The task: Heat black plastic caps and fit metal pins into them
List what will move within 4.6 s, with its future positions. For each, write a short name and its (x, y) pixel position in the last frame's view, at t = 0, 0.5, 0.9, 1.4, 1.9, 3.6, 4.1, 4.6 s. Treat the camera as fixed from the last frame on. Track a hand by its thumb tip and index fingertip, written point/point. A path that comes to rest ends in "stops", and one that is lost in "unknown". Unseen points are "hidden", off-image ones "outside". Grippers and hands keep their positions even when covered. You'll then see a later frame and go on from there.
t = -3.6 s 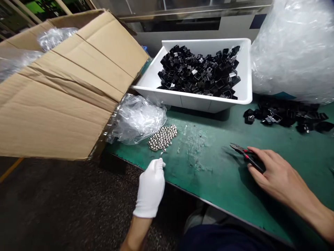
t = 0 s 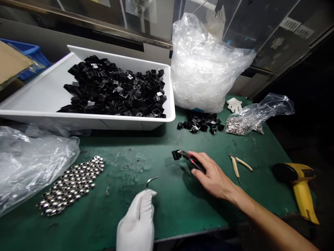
red and black pliers: (192, 160) (204, 184) (200, 187) (204, 186) (214, 190) (229, 189) (219, 191) (208, 193)
metal hex key: (147, 185) (161, 192) (171, 197) (183, 192) (183, 189) (200, 174) stops
black plastic cap with metal pin: (176, 155) (186, 177) (184, 184) (190, 185) (189, 183) (218, 166) (207, 169) (194, 172)
right hand: (195, 169)/(189, 153) (209, 198)/(199, 176) (209, 199)/(203, 175) (214, 198)/(206, 175) (223, 204)/(216, 181) (237, 189)/(223, 213) unknown

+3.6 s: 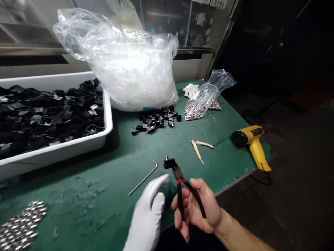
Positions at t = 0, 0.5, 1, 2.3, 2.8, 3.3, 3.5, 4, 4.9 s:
red and black pliers: (181, 182) (169, 189) (155, 196) (137, 201) (127, 208) (103, 204) (106, 202) (110, 199) (111, 199)
black plastic cap with metal pin: (169, 163) (155, 171) (138, 182) (134, 184) (134, 190) (115, 186) (117, 183) (122, 180) (123, 179)
yellow heat gun: (250, 137) (250, 137) (250, 137) (250, 137) (240, 154) (230, 170) (210, 178) (205, 178) (205, 180)

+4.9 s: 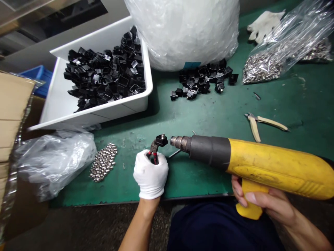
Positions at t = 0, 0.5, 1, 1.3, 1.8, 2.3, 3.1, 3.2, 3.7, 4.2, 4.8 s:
red and black pliers: (153, 153) (151, 160) (149, 163) stops
black plastic cap with metal pin: (161, 140) (160, 149) (158, 153) (158, 153) stops
yellow heat gun: (249, 162) (254, 168) (254, 172) (255, 173) (255, 174) (255, 174) (254, 175) (254, 175) (254, 174) (254, 174) hidden
left hand: (155, 154)/(148, 152) (154, 159)/(146, 158) (154, 161)/(146, 159) (152, 162)/(146, 159) (152, 161)/(145, 159) stops
right hand: (250, 196)/(236, 188) (253, 195)/(244, 199) (254, 199)/(249, 207) (257, 202)/(247, 206) (252, 204)/(247, 205) unknown

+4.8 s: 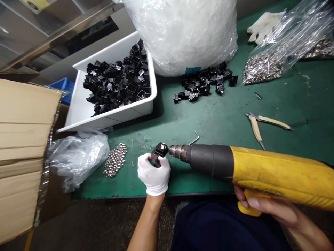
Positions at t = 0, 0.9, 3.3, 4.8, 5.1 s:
red and black pliers: (154, 160) (154, 159) (151, 173) (155, 172) (155, 172)
black plastic cap with metal pin: (162, 149) (162, 149) (153, 163) (159, 161) (159, 161)
left hand: (157, 157)/(151, 155) (158, 157)/(152, 155) (160, 163)/(162, 158) (165, 163)/(164, 165) (164, 163)/(165, 165)

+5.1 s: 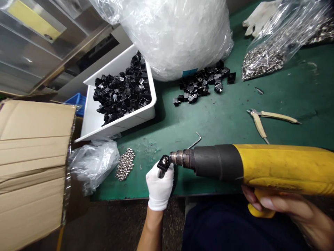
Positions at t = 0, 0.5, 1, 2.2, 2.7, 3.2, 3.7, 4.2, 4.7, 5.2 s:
red and black pliers: (161, 174) (161, 174) (160, 174) (168, 178) (167, 178) (168, 177) (169, 176) stops
left hand: (169, 165)/(170, 166) (171, 165)/(172, 168) (170, 165)/(172, 170) (179, 180)/(183, 179) (179, 181)/(183, 179) (180, 181)/(184, 180) stops

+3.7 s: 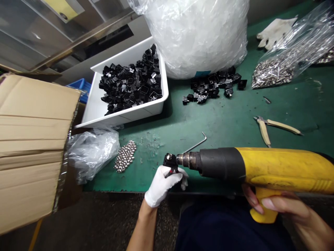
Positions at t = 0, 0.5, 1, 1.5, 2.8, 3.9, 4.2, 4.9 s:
red and black pliers: (173, 171) (174, 171) (175, 171) (175, 172) (175, 172) (158, 164) (159, 162) (162, 163)
black plastic cap with metal pin: (170, 160) (172, 160) (174, 160) (174, 160) (174, 162) (170, 157) (173, 154) (175, 151)
yellow heat gun: (259, 169) (260, 168) (260, 168) (261, 168) (261, 167) (267, 168) stops
left hand: (184, 176)/(186, 178) (184, 176)/(187, 178) (185, 177)/(188, 178) (184, 177)/(188, 178) (185, 179)/(188, 179) (164, 161)/(154, 163) (167, 162)/(154, 160) (168, 159)/(158, 161)
right hand: (263, 191)/(259, 201) (262, 193)/(257, 199) (263, 193)/(258, 200) (263, 194)/(257, 201) (267, 199)/(251, 196) (269, 192)/(258, 200) (269, 193)/(257, 197) (267, 197)/(249, 188)

